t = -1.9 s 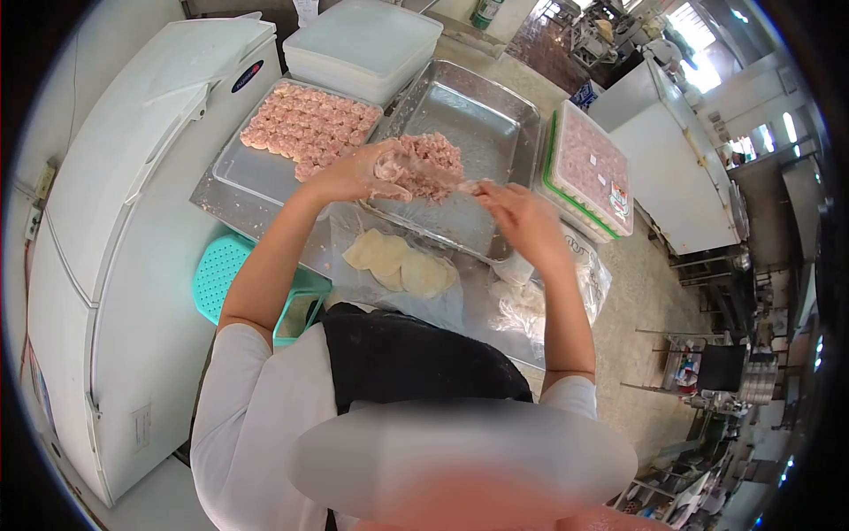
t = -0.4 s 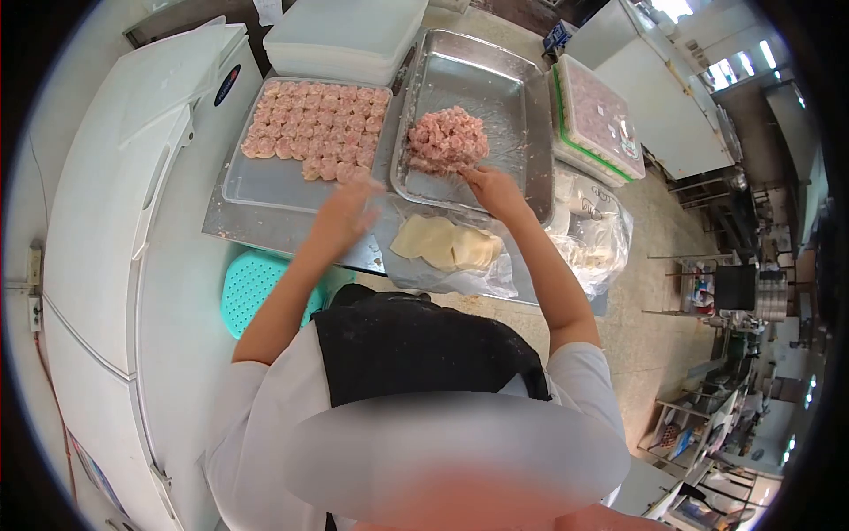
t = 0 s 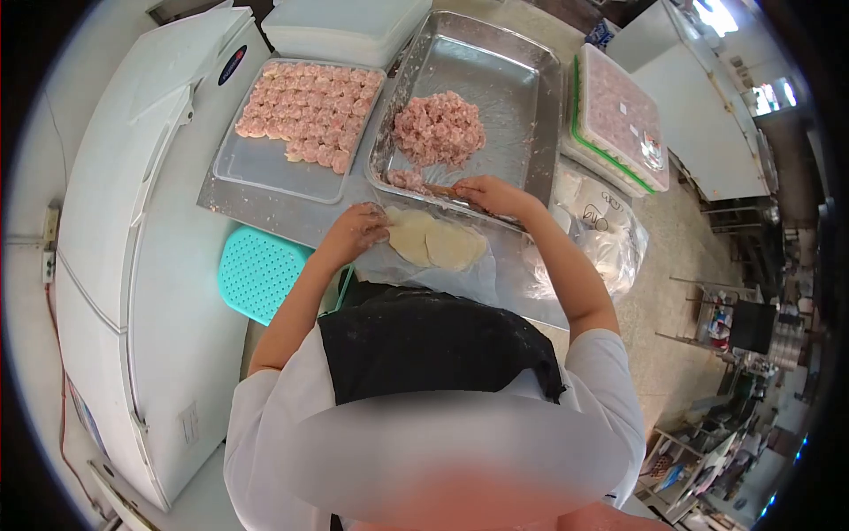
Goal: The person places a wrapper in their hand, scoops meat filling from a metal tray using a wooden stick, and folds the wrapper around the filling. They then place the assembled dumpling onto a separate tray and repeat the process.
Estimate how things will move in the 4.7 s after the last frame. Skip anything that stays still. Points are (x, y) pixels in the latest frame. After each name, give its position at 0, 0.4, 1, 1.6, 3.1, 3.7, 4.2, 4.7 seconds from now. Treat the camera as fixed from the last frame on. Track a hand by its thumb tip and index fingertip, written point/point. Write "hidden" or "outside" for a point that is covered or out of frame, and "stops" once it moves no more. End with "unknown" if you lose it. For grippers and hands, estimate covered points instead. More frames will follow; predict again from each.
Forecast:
wooden spreading stick: (435, 189) (456, 172) (452, 118) (435, 131) (478, 156) (368, 148) (414, 190) (449, 157)
round dumpling wrapper: (394, 222) (362, 202) (416, 117) (398, 115) (424, 147) (294, 144) (272, 154) (275, 152)
left hand: (382, 237)/(388, 221) (344, 194)/(352, 187) (397, 89)/(420, 85) (368, 76)/(408, 85) (436, 165)/(433, 137) (306, 172)/(309, 133) (278, 166)/(270, 137) (292, 168)/(286, 137)
right hand: (460, 193)/(452, 192) (476, 179)/(468, 172) (472, 146)/(458, 146) (471, 177)/(473, 157) (512, 179)/(506, 163) (398, 178)/(401, 157) (424, 230)/(421, 221) (472, 170)/(485, 176)

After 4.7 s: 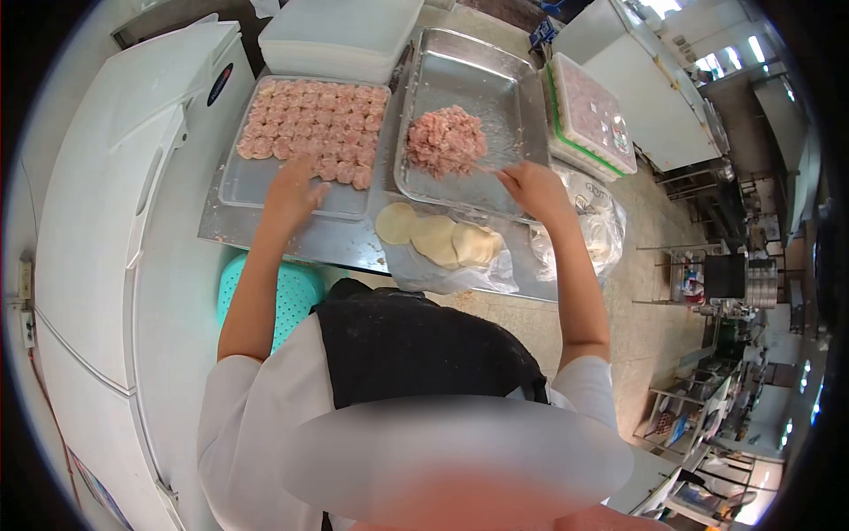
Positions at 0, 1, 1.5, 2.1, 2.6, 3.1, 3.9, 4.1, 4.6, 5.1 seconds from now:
wooden spreading stick: (478, 166) (504, 161) (479, 146) (500, 133) (495, 164) (521, 149) (475, 169) (438, 168) (378, 157) (461, 198)
round dumpling wrapper: (395, 223) (430, 164) (430, 135) (455, 105) (463, 149) (474, 145) (443, 162) (387, 164) (278, 160) (271, 174)
left hand: (319, 186)/(311, 154) (429, 160)/(423, 150) (400, 108)/(432, 108) (457, 105)/(458, 95) (467, 176)/(468, 157) (489, 159)/(472, 131) (454, 186)/(449, 154) (407, 185)/(399, 156) (300, 180)/(294, 144) (283, 182)/(268, 152)
right hand: (502, 176)/(509, 179) (512, 161)/(499, 177) (504, 176)/(500, 164) (531, 160)/(519, 165) (519, 173)/(510, 162) (546, 168)/(539, 161) (518, 188)/(510, 173) (484, 190)/(479, 173) (414, 184)/(414, 167) (484, 234)/(483, 225)

